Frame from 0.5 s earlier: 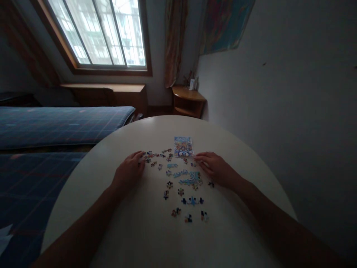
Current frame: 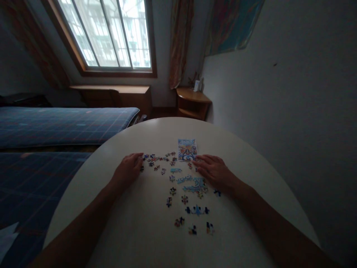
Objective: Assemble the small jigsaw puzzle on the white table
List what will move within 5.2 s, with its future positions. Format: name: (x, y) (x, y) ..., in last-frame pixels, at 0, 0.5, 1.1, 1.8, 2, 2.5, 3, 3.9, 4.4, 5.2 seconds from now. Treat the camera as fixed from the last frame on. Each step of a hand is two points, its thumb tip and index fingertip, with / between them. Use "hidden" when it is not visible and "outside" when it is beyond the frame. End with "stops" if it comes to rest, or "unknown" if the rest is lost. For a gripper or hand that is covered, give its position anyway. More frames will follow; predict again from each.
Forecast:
dark multicolored jigsaw piece: (142, 169) (142, 169) (142, 169) (142, 169) (142, 169) (143, 169) (150, 166) (177, 169) (186, 176) (189, 183)
left hand: (142, 158)/(143, 154) (152, 153)/(150, 153) (152, 154)/(151, 152) (136, 167)/(138, 164) (137, 168)/(138, 166) (141, 174)/(142, 168) (148, 173)/(152, 170) (173, 170)/(179, 171) (182, 174)/(184, 171) (183, 184)/(185, 184)
right hand: (197, 169)/(192, 162) (199, 168)/(194, 162) (200, 167)/(194, 162) (202, 166)/(195, 162) (202, 166)/(195, 162) (201, 167)/(194, 162) (202, 166)/(195, 162) (187, 178)/(188, 172) (185, 181)/(186, 174) (189, 188)/(193, 185)

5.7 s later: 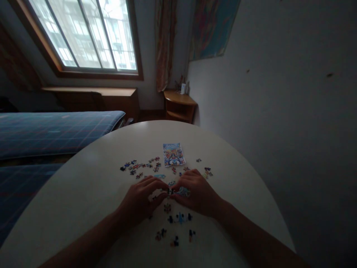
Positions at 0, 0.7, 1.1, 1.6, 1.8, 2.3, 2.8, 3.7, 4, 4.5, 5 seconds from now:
right hand: (170, 198)/(174, 192) (171, 193)/(172, 187) (171, 193)/(171, 187) (172, 194)/(172, 187) (172, 193)/(172, 187) (172, 194)/(172, 187) (174, 190)/(170, 185) (172, 186)/(169, 186) (173, 185)/(170, 185) (175, 182)/(171, 180) (175, 188)/(173, 182)

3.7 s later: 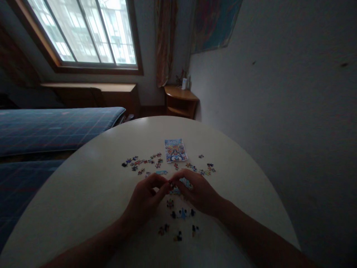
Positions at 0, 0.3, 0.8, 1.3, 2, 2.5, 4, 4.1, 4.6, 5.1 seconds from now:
dark multicolored jigsaw piece: (171, 184) (172, 184) (172, 181) (172, 181) (172, 181) (173, 182) (176, 188) (176, 189) (180, 193) (174, 189)
left hand: (169, 184)/(168, 188) (169, 185)/(170, 183) (169, 183)/(168, 184) (167, 184)/(167, 183) (167, 184)/(168, 184) (168, 184)/(172, 182) (170, 190)/(174, 189) (171, 191)/(175, 189) (175, 194)/(177, 196) (170, 189)/(170, 189)
right hand: (175, 182)/(172, 182) (175, 181)/(173, 181) (178, 178)/(174, 176) (178, 184)/(176, 178) (177, 184)/(176, 180) (176, 189)/(178, 184) (178, 194)/(179, 187) (178, 194)/(179, 188) (183, 197)/(182, 194) (188, 195)/(189, 195)

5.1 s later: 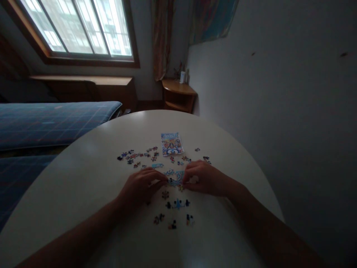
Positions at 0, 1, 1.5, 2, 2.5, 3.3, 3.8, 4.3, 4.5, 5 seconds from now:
dark multicolored jigsaw piece: (170, 181) (165, 197) (166, 197) (167, 197) (168, 196) (170, 195) (171, 195) (170, 195) (170, 194) hidden
tan patterned jigsaw piece: (166, 194) hidden hidden hidden hidden hidden hidden hidden hidden (176, 198)
left hand: (165, 181)/(166, 181) (162, 203)/(160, 204) (164, 200)/(159, 203) (164, 200)/(160, 203) (165, 200)/(163, 201) (166, 198)/(164, 200) (164, 199)/(167, 200) (164, 198)/(166, 200) (164, 197)/(167, 200) (162, 200)/(167, 201)
right hand: (184, 187)/(184, 187) (170, 204)/(166, 192) (170, 203)/(166, 196) (170, 205)/(167, 196) (172, 203)/(169, 194) (173, 202)/(171, 193) (174, 203)/(169, 193) (174, 202)/(175, 196) (173, 198)/(177, 198) (178, 194)/(181, 195)

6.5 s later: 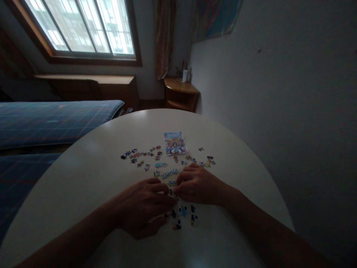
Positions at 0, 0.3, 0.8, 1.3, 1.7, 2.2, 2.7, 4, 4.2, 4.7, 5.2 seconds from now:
left hand: (165, 219)/(174, 215) (165, 218)/(177, 214) (164, 219)/(177, 213) (165, 219)/(176, 213) (165, 226)/(174, 217) (168, 236)/(172, 220) (169, 237)/(174, 218) (165, 233)/(174, 218) (164, 223)/(179, 217) (160, 209)/(173, 202) (161, 207)/(173, 202)
right hand: (178, 193)/(177, 193) (178, 194)/(174, 193) (179, 199)/(169, 191) (177, 193)/(172, 186) (178, 192)/(175, 190) (179, 192)/(175, 189) (177, 193)/(172, 192) (179, 203)/(174, 198) (175, 204)/(172, 196) (175, 203)/(172, 193) (176, 201)/(178, 196)

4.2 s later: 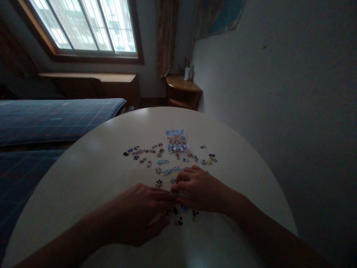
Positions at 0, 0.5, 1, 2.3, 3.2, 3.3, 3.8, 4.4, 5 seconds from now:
dark multicolored jigsaw piece: (175, 194) (176, 193) (176, 192) (177, 191) (177, 189) (178, 189) (177, 190) (199, 178) (222, 180)
left hand: (166, 218)/(181, 212) (162, 205)/(175, 198) (163, 203)/(175, 198) (168, 215)/(177, 202) (172, 212)/(173, 200) (173, 209)/(173, 198) (171, 203)/(169, 200) (169, 190)/(169, 191) (128, 154)/(126, 154)
right hand: (177, 200)/(174, 193) (177, 199)/(173, 189) (178, 197)/(180, 193) (180, 191)/(178, 189) (181, 192)/(177, 189) (182, 191)/(177, 189) (183, 189)/(179, 188) (202, 179)/(201, 181) (220, 177)/(220, 176)

